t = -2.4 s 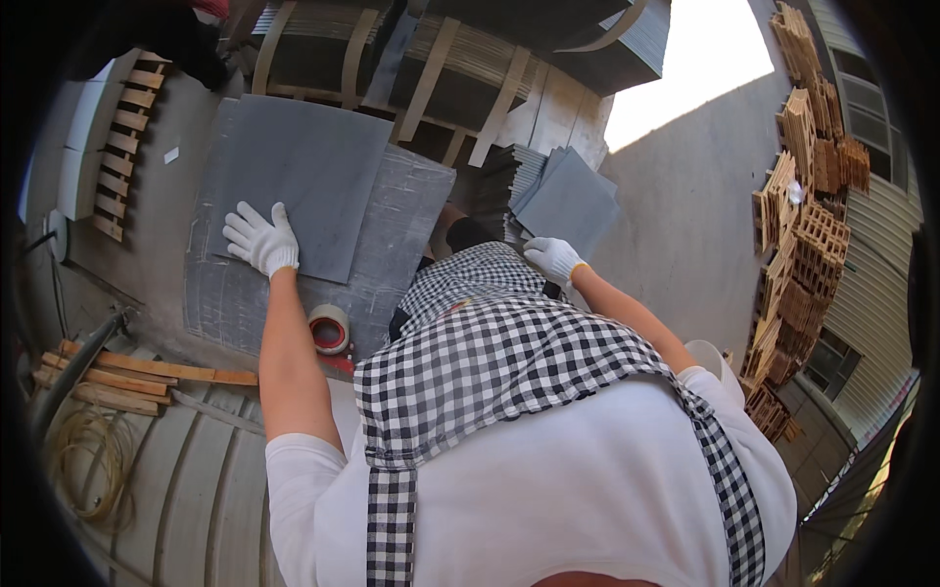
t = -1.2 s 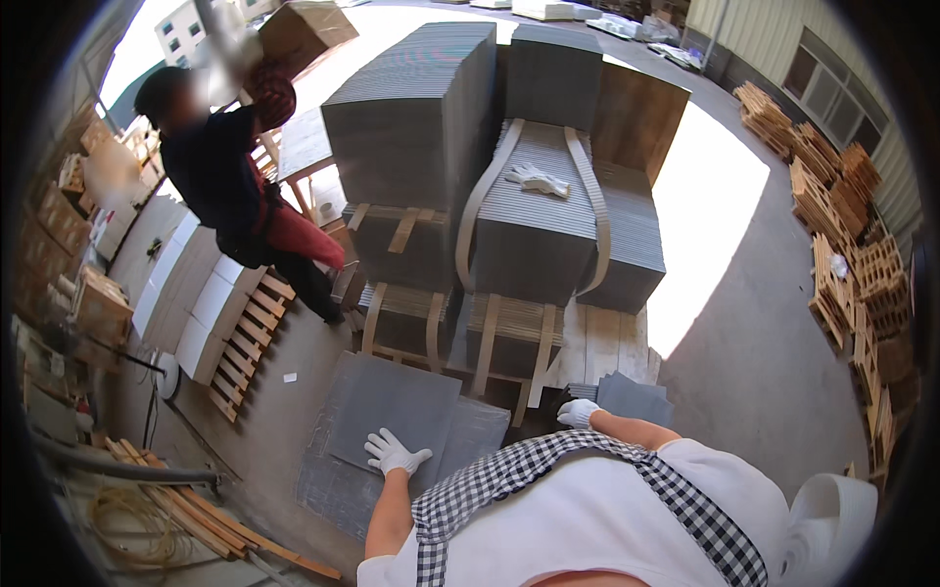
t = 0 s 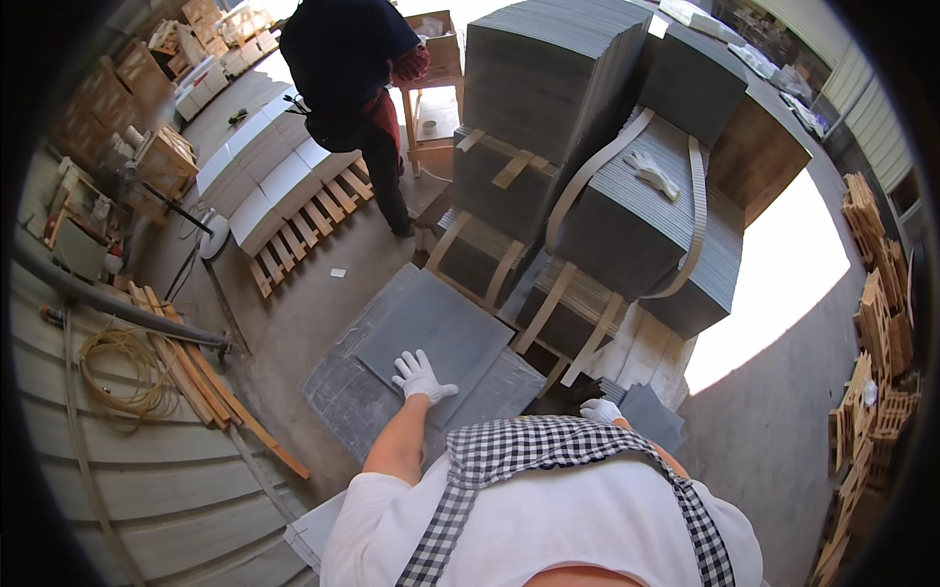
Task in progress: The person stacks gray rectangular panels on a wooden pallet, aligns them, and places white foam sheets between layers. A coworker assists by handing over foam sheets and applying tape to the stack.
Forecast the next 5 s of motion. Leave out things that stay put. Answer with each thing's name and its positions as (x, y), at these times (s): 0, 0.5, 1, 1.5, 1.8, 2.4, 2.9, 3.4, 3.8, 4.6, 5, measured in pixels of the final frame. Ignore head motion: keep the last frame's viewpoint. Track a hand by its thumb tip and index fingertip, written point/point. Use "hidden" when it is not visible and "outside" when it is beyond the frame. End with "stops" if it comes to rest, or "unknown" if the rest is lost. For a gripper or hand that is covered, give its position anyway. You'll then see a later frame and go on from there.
gray rectangular panel: (433, 338) (433, 338) (433, 338) (433, 338) (434, 341) (439, 345) (443, 342) (411, 348) (346, 393) (351, 417) (345, 405)
left hand: (455, 392)/(415, 353) (433, 383)/(404, 344) (451, 386)/(416, 346) (457, 387)/(420, 376) (439, 386)/(409, 394) (432, 388)/(419, 407) (417, 390)/(426, 408) (374, 390)/(393, 401) (316, 437)/(329, 450) (311, 444)/(313, 457) (335, 389)/(311, 394)
right hand: (581, 417)/(580, 411) (570, 407)/(569, 404) (583, 424)/(582, 421) (584, 418)/(584, 414) (573, 394)/(572, 385) (506, 324)/(515, 305) (494, 303)/(513, 311) (466, 307)/(482, 313) (390, 377)/(407, 370) (467, 401)/(468, 396) (542, 381)/(544, 384)

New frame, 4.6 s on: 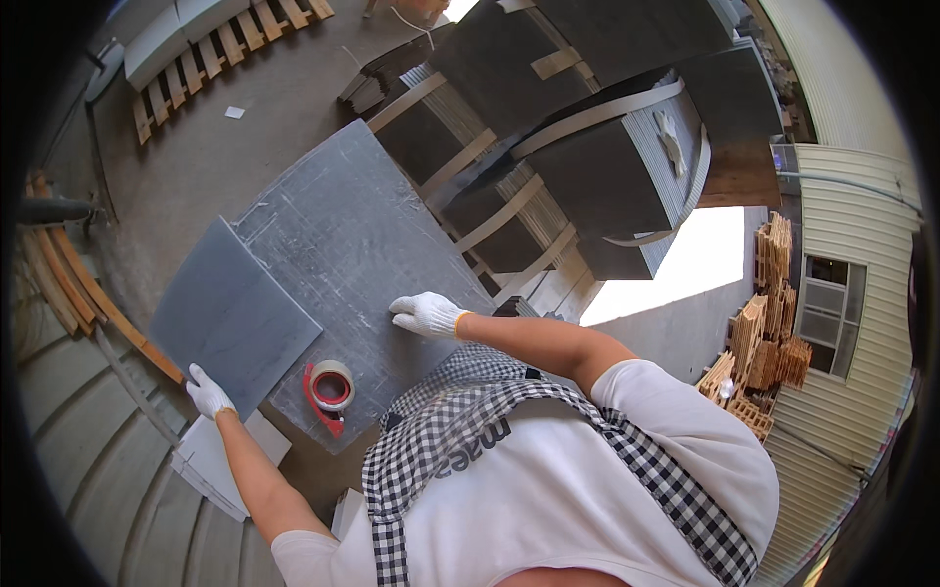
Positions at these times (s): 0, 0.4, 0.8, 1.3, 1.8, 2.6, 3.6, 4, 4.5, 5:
loose white work glove: (670, 142) (670, 142) (670, 142) (661, 135) (570, 147) (608, 245) (644, 186) (654, 147) (621, 186) (666, 138)
left hand: (191, 365)/(193, 378) (222, 293)/(190, 302) (398, 284)/(364, 257) (416, 289)/(372, 253) (422, 292)/(377, 258) (424, 287)/(379, 256) (418, 284)/(375, 251) (415, 283)/(372, 252) stops
right hand: (398, 320)/(394, 310) (481, 305)/(477, 306) (603, 207)/(609, 198) (659, 142)/(663, 138) (570, 156)/(560, 147) (602, 247)/(592, 242) (645, 198)/(633, 180) (649, 164)/(645, 148) (643, 199)/(640, 178) (645, 197)/(646, 184)

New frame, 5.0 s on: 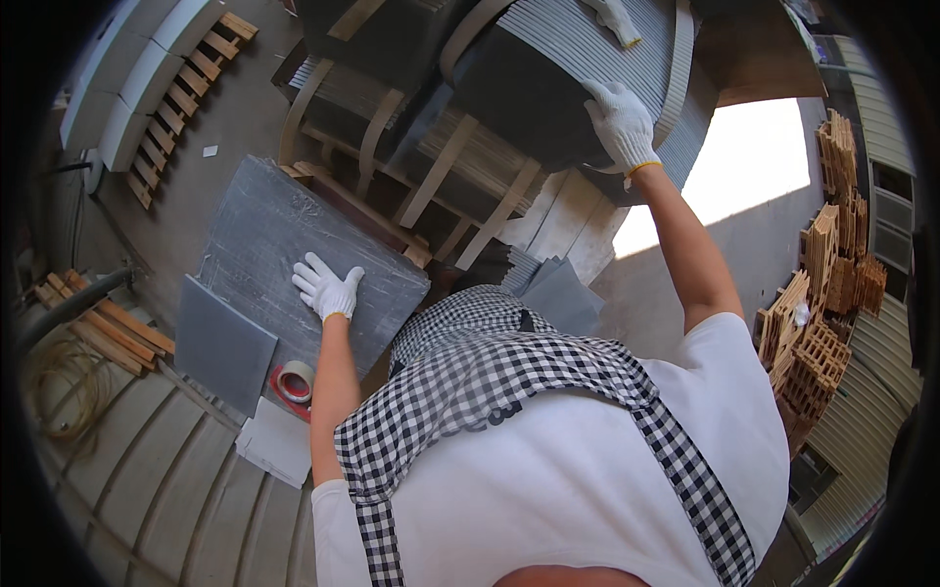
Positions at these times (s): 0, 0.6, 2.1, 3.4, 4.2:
gray rectangular panel: (529, 103) (524, 106) (487, 126) (373, 239) (369, 245)
right hand: (591, 100)/(587, 83) (589, 101)/(582, 83) (523, 140)/(538, 129) (417, 255)/(423, 245) (430, 245)/(430, 242)

